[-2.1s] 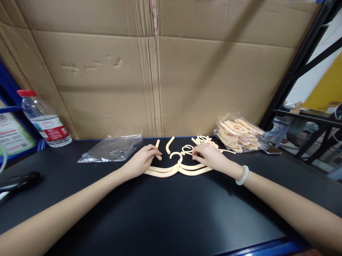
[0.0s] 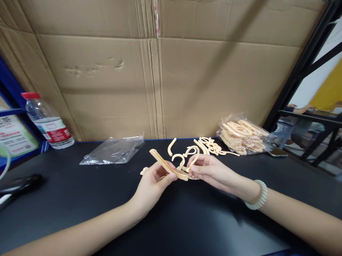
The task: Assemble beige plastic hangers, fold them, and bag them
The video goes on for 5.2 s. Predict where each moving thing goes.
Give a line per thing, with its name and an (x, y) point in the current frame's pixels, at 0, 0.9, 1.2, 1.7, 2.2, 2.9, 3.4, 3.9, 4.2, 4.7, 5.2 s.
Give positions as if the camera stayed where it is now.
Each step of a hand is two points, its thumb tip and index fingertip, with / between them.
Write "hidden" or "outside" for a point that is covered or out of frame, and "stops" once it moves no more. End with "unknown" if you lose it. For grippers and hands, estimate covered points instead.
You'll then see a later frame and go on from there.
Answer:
beige curved hanger arm: (167, 166) (165, 172) (166, 173) (166, 171) (164, 165) (159, 164) (159, 163) (161, 164) (161, 164) (160, 165) (161, 167)
beige hanger hook: (194, 155) (190, 156) (191, 156) (190, 155) (188, 157) (174, 156) (174, 156) (175, 157) (175, 157) (175, 158) (173, 162)
beige curved hanger arm: (201, 146) (201, 146) (201, 146) (201, 146) (201, 146) (200, 146) (202, 145) (193, 143) (191, 142) (203, 149) (195, 158)
left hand: (179, 174)/(175, 171) (179, 175)/(176, 175) (180, 176)/(176, 176) (181, 177)/(176, 177) (185, 178)/(177, 172) (182, 173)/(174, 172) (181, 174)/(175, 173) (181, 173)/(176, 175) (182, 174)/(177, 176) (183, 178)/(175, 176) (185, 181)/(175, 177)
right hand: (190, 170)/(191, 168) (187, 169)/(189, 173) (186, 171)/(190, 173) (184, 171)/(190, 173) (184, 171)/(183, 170) (205, 156)/(200, 156) (204, 147)/(200, 150) (202, 143)/(198, 143) (197, 153)/(198, 144) (192, 166)/(192, 159) (186, 174)/(184, 173)

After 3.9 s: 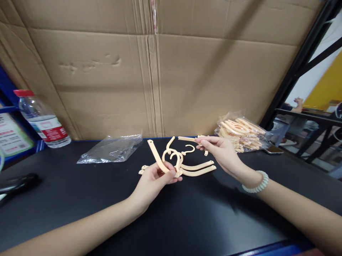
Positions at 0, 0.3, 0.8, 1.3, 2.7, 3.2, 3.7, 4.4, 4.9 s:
beige curved hanger arm: (159, 161) (159, 162) (158, 162) (160, 165) (163, 164) (163, 164) (160, 163) (160, 168) (162, 176)
beige hanger hook: (174, 154) (174, 154) (173, 155) (172, 160) (175, 163) (179, 167) (174, 156) (178, 157) (182, 161)
beige curved hanger arm: (191, 140) (189, 139) (201, 146) (193, 155) (189, 161) (189, 163) (192, 158) (198, 163) (199, 172)
left hand: (180, 170)/(175, 172) (181, 171)/(176, 173) (182, 175)/(174, 173) (183, 178)/(173, 174) (183, 180)/(175, 173) (183, 179)/(174, 175) (181, 176)/(173, 174) (170, 165)/(165, 165) (158, 164)/(150, 154)
right hand: (200, 140)/(196, 140) (195, 151)/(196, 142) (190, 163)/(191, 157) (184, 171)/(183, 170) (181, 178)/(180, 176) (179, 181)/(178, 177) (180, 176)/(181, 172) (194, 153)/(195, 155) (201, 150)/(200, 149)

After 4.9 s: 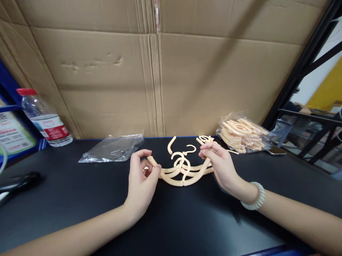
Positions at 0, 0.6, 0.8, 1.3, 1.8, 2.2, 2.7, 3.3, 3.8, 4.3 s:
beige plastic hanger: (181, 164) (181, 164) (181, 164) (182, 161) (181, 160) (181, 157) stops
beige plastic hanger: (181, 169) (181, 169) (181, 169) (182, 166) (182, 163) (182, 161) (182, 159) stops
beige curved hanger arm: (163, 176) hidden hidden hidden hidden hidden (174, 166) (166, 169) (163, 169) (163, 169)
beige hanger hook: (184, 161) (180, 169) (179, 167) (181, 159) (181, 155) (181, 152) (180, 150) stops
beige curved hanger arm: (201, 173) (198, 185) (188, 188) hidden hidden hidden (195, 168) (196, 170) stops
beige curved hanger arm: (169, 144) (169, 144) (169, 144) (169, 144) (169, 144) (169, 144) (169, 144) (169, 144) (159, 148) (156, 143)
beige hanger hook: (191, 149) (191, 149) (191, 149) (191, 149) (191, 149) (191, 149) (191, 149) (190, 150) (198, 144) (201, 143)
left hand: (159, 164)/(152, 154) (177, 191)/(181, 196) (177, 190)/(180, 192) (177, 192)/(184, 190) (178, 192)/(185, 187) (179, 192)/(185, 184) (176, 179)/(180, 169) (165, 160)/(172, 154) (151, 154)/(160, 157) (154, 151)/(159, 154)
right hand: (202, 151)/(202, 149) (197, 161)/(194, 162) (191, 178)/(188, 183) (190, 177)/(188, 179) (193, 169)/(190, 173) (192, 169)/(192, 172) (197, 153)/(193, 154) (196, 154)/(188, 155) (203, 142)/(198, 142) (204, 141)/(204, 143)

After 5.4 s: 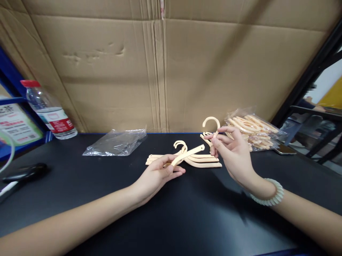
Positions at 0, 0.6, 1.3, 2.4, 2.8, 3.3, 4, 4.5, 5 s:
beige curved hanger arm: (185, 154) (167, 156) (171, 167) (170, 170) (169, 168) (166, 161) (164, 160) (165, 159) (166, 158)
beige hanger hook: (213, 125) (202, 147) (192, 153) (192, 153) (194, 154) (178, 154) (173, 155) (175, 154) (179, 155)
beige curved hanger arm: (207, 140) (207, 140) (207, 140) (207, 140) (207, 140) (207, 140) (207, 141) (199, 135) (191, 141)
left hand: (181, 165)/(181, 160) (182, 166)/(179, 164) (186, 175)/(185, 175) (186, 176)/(185, 177) (188, 176)/(184, 176) (185, 170)/(179, 169) (185, 171)/(171, 166) (187, 172)/(179, 169) (186, 172)/(184, 171)
right hand: (212, 138)/(219, 131) (193, 161)/(194, 159) (188, 168)/(190, 171) (186, 167)/(193, 172) (187, 168)/(192, 171) (192, 161)/(189, 160) (211, 145)/(207, 149) (208, 137)/(205, 135) (200, 150)/(198, 148)

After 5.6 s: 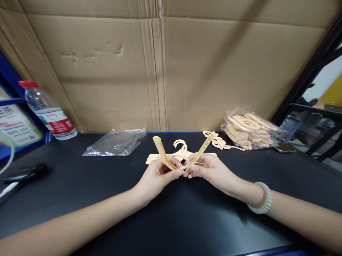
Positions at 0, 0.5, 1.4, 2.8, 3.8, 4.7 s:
beige curved hanger arm: (165, 158) (166, 160) (168, 158) (156, 155) (163, 165) (165, 167)
beige hanger hook: (177, 158) (179, 163) (183, 160) (173, 144) (174, 172) (187, 191)
beige curved hanger arm: (199, 153) (198, 155) (198, 161) (199, 158) (202, 164) (191, 168)
left hand: (186, 170)/(183, 172) (188, 174)/(187, 177) (185, 174)/(180, 173) (177, 159)/(167, 163) (158, 149)/(149, 143) (165, 160)/(168, 161)
right hand: (188, 167)/(185, 165) (187, 171)/(184, 166) (185, 179)/(183, 175) (197, 151)/(200, 153) (211, 146)/(211, 144) (194, 166)/(188, 172)

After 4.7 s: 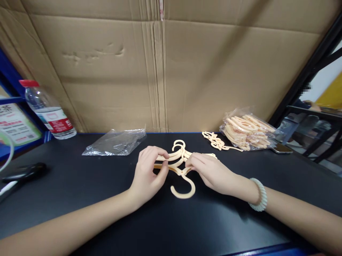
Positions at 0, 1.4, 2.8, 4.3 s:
beige plastic hanger: (182, 151) (182, 140) stops
beige plastic hanger: (183, 154) (181, 143) stops
beige curved hanger arm: (171, 164) (167, 147) stops
beige curved hanger arm: (165, 167) (167, 149) stops
beige hanger hook: (186, 191) (177, 137) stops
beige curved hanger arm: (191, 168) (191, 151) (193, 149) (193, 149)
left hand: (165, 160)/(168, 161) (176, 173)/(178, 162) (168, 164)/(173, 164) (170, 169)/(171, 154)
right hand: (194, 166)/(188, 172) (201, 153)/(198, 154) (201, 155)/(202, 155) (199, 160)/(200, 156)

